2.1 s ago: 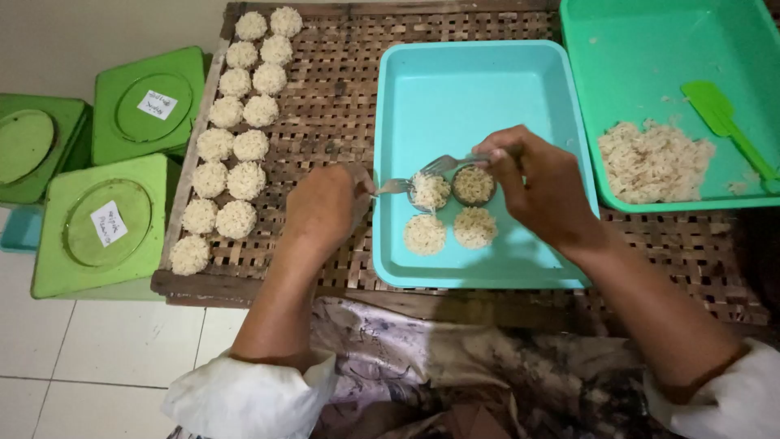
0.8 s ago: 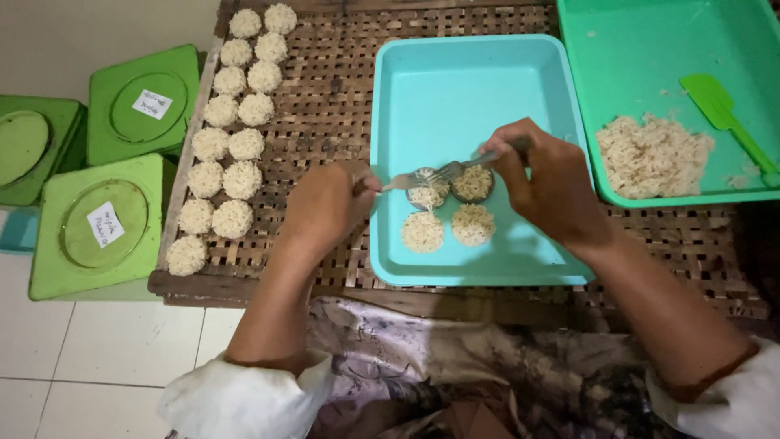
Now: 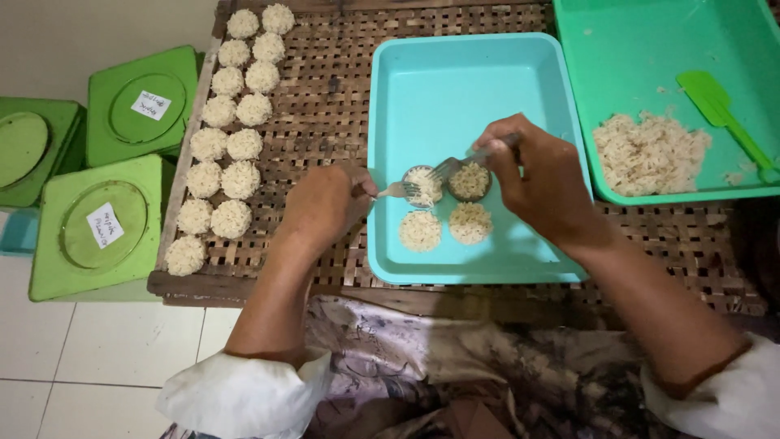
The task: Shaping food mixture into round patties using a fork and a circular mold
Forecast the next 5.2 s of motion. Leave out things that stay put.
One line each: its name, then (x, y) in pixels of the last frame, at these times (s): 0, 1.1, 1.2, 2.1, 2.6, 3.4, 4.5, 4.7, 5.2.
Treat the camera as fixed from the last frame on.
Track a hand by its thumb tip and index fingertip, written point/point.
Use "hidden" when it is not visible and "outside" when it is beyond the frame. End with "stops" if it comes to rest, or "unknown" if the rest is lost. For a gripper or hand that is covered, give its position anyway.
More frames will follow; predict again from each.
metal fork: (475, 156) (476, 156) (474, 159) (472, 161) (483, 159) (474, 164) (469, 165) (477, 164) (460, 163)
right hand: (495, 140)/(485, 145) (492, 145)/(483, 148) (487, 147)/(480, 151) (493, 145)/(485, 150) (501, 139)/(491, 146) (489, 145)/(480, 151) (488, 152)/(482, 153) (497, 144)/(493, 149) (476, 148)/(465, 155)

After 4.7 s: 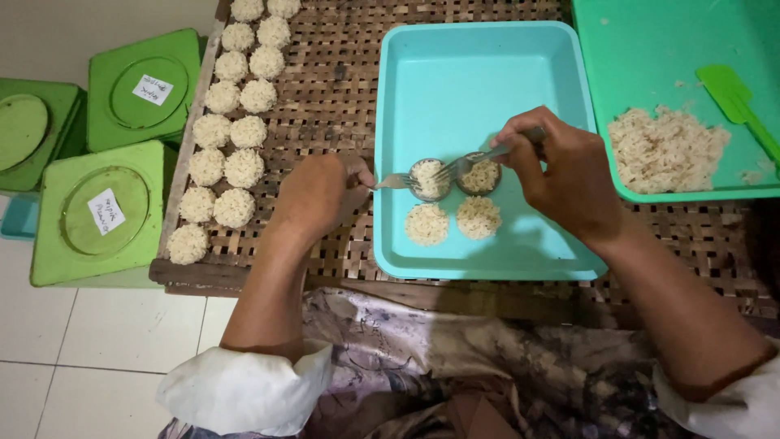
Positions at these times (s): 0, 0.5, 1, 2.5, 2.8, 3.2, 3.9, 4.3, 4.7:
metal fork: (485, 154) (467, 152) (467, 155) (470, 161) (485, 155) (492, 150) (486, 157) (475, 163) (488, 152)
metal fork: (369, 187) (370, 182) (376, 186) (383, 191) (386, 192) (371, 184) (368, 189) (370, 189) (368, 182)
right hand: (507, 133)/(502, 138) (485, 137)/(473, 144) (484, 144)/(475, 146) (492, 142)/(482, 147) (505, 134)/(496, 138) (515, 127)/(505, 135) (504, 138)/(499, 145) (494, 146)/(485, 150) (502, 132)/(496, 142)

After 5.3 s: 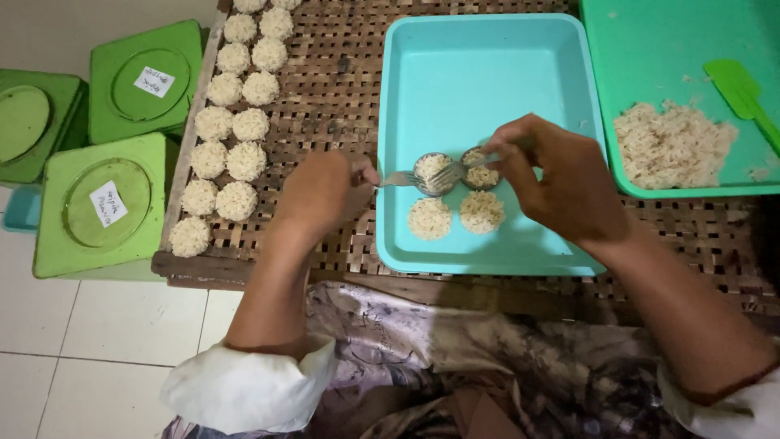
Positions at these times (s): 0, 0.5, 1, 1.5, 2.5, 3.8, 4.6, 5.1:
metal fork: (479, 160) (518, 98) (463, 147) (448, 141) (464, 142) (608, 115) stops
metal fork: (373, 184) (379, 153) (474, 138) (467, 135) (485, 139) (624, 117) stops
green spatula: (754, 109) (754, 109) (754, 109) (754, 109) (754, 109) outside outside (754, 166)
left hand: (365, 189)/(372, 190) (371, 168)/(376, 170) (448, 151)/(452, 174) (453, 150)/(463, 156) (467, 157)/(473, 166) (623, 124)/(614, 140) (615, 112)/(602, 134) (622, 117)/(608, 135)
right hand: (503, 142)/(493, 146) (554, 105)/(544, 104) (467, 188)/(460, 177) outside outside outside outside (751, 182)/(750, 155)

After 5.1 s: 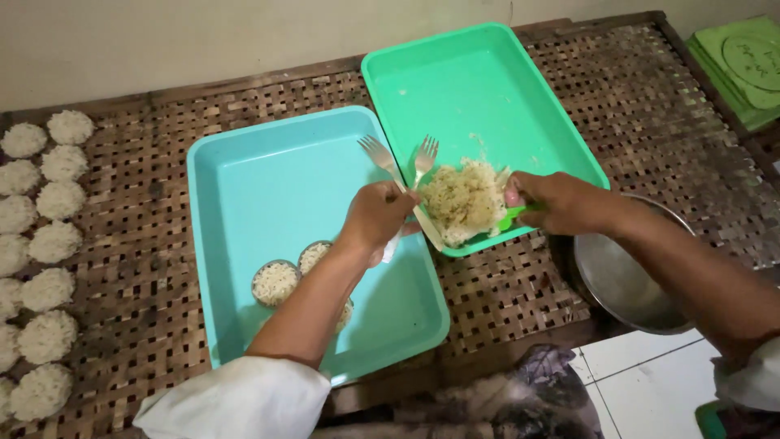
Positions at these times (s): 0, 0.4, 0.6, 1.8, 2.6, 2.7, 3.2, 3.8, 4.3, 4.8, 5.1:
metal fork: (402, 191) (404, 193) (407, 191) (235, 257) (203, 261) (203, 251) (200, 266) (183, 258) (208, 253) (223, 254) (222, 255)
metal fork: (412, 193) (412, 194) (415, 193) (247, 258) (208, 257) (211, 250) (204, 261) (194, 258) (219, 252) (238, 255) (237, 256)
green spatula: (517, 211) (491, 195) (507, 162) hidden (442, 233) stops
heap of sticky rice mixture: (463, 201) (466, 172) (465, 162) (471, 157) stops
left hand: (414, 194)/(410, 210) (415, 194)/(411, 209) (416, 194)/(410, 210) (249, 259)/(244, 279) (215, 259)/(215, 277) (216, 256)/(220, 266) (212, 265)/(215, 277) (194, 263)/(202, 275) (220, 259)/(224, 274) (239, 267)/(244, 273) (236, 268)/(245, 273)
right hand: (520, 222)/(514, 201) (516, 202)/(514, 197) (528, 168)/(525, 172) (511, 150)/(520, 135) (515, 151)/(520, 137) (519, 154)/(526, 136) (456, 164)/(453, 143) (275, 276)/(259, 260) (451, 109)/(457, 122) (547, 144)/(556, 161) (537, 140)/(548, 138)

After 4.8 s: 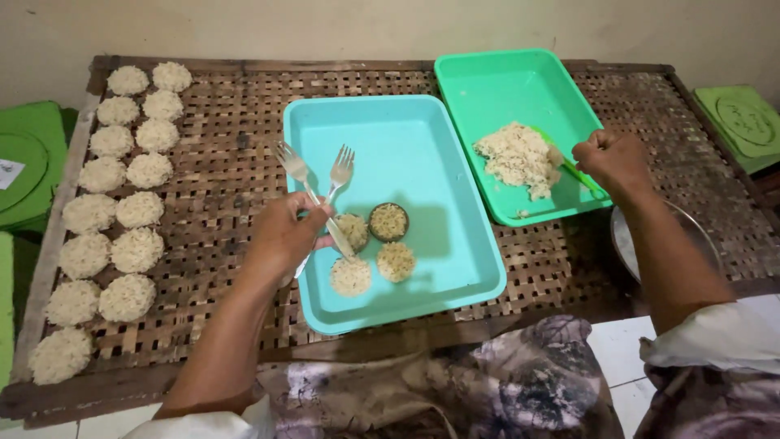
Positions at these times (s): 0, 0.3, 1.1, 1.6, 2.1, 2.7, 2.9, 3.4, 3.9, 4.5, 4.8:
metal fork: (316, 199) (316, 199) (316, 202) (309, 202) (308, 198) (302, 198) (306, 196) (304, 198) (304, 201) (314, 189) (340, 189)
metal fork: (328, 201) (328, 202) (327, 204) (319, 204) (319, 201) (313, 200) (317, 199) (315, 201) (316, 203) (329, 190) (349, 187)
left hand: (328, 212)/(328, 219) (327, 211)/(329, 219) (326, 211)/(321, 228) (321, 214)/(321, 224) (319, 205)/(321, 218) (309, 203)/(310, 213) (314, 203)/(312, 211) (308, 209)/(309, 210) (309, 209)/(310, 214) (330, 200)/(330, 207) (351, 198)/(352, 203)
right hand: (581, 154)/(588, 167) (569, 153)/(579, 152) (555, 169)/(556, 157) (569, 164)/(563, 151) (540, 168)/(545, 152) (391, 212)/(381, 190) (392, 201)/(380, 195) (389, 207)/(390, 204) (393, 205)/(374, 206) (355, 229)/(350, 214) (386, 200)/(373, 204)

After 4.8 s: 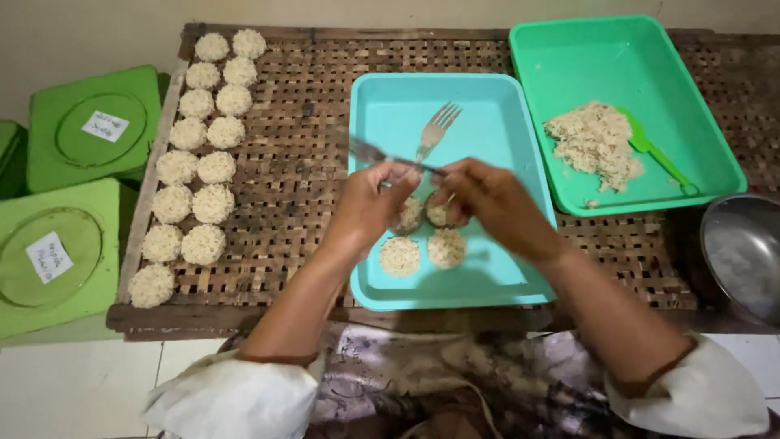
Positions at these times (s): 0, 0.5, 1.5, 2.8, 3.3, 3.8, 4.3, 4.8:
metal fork: (406, 163) (468, 152) (432, 191) (420, 196) (427, 192) (422, 196) (431, 182) (438, 191)
metal fork: (416, 162) (356, 196) (347, 220) (351, 222) (341, 216) stops
left hand: (416, 173)/(416, 179) (345, 205)/(358, 191) (331, 226)/(348, 223) (337, 226)/(352, 219) (327, 224)/(335, 224) (323, 221)/(334, 230) (331, 227)/(345, 226) (331, 221)/(346, 221)
right hand: (452, 178)/(438, 181) (493, 156)/(504, 145) (448, 179)/(446, 174) (440, 199)/(431, 192) (444, 186)/(439, 181) (442, 188)/(434, 184) (448, 175)/(440, 171) (453, 186)/(449, 180)

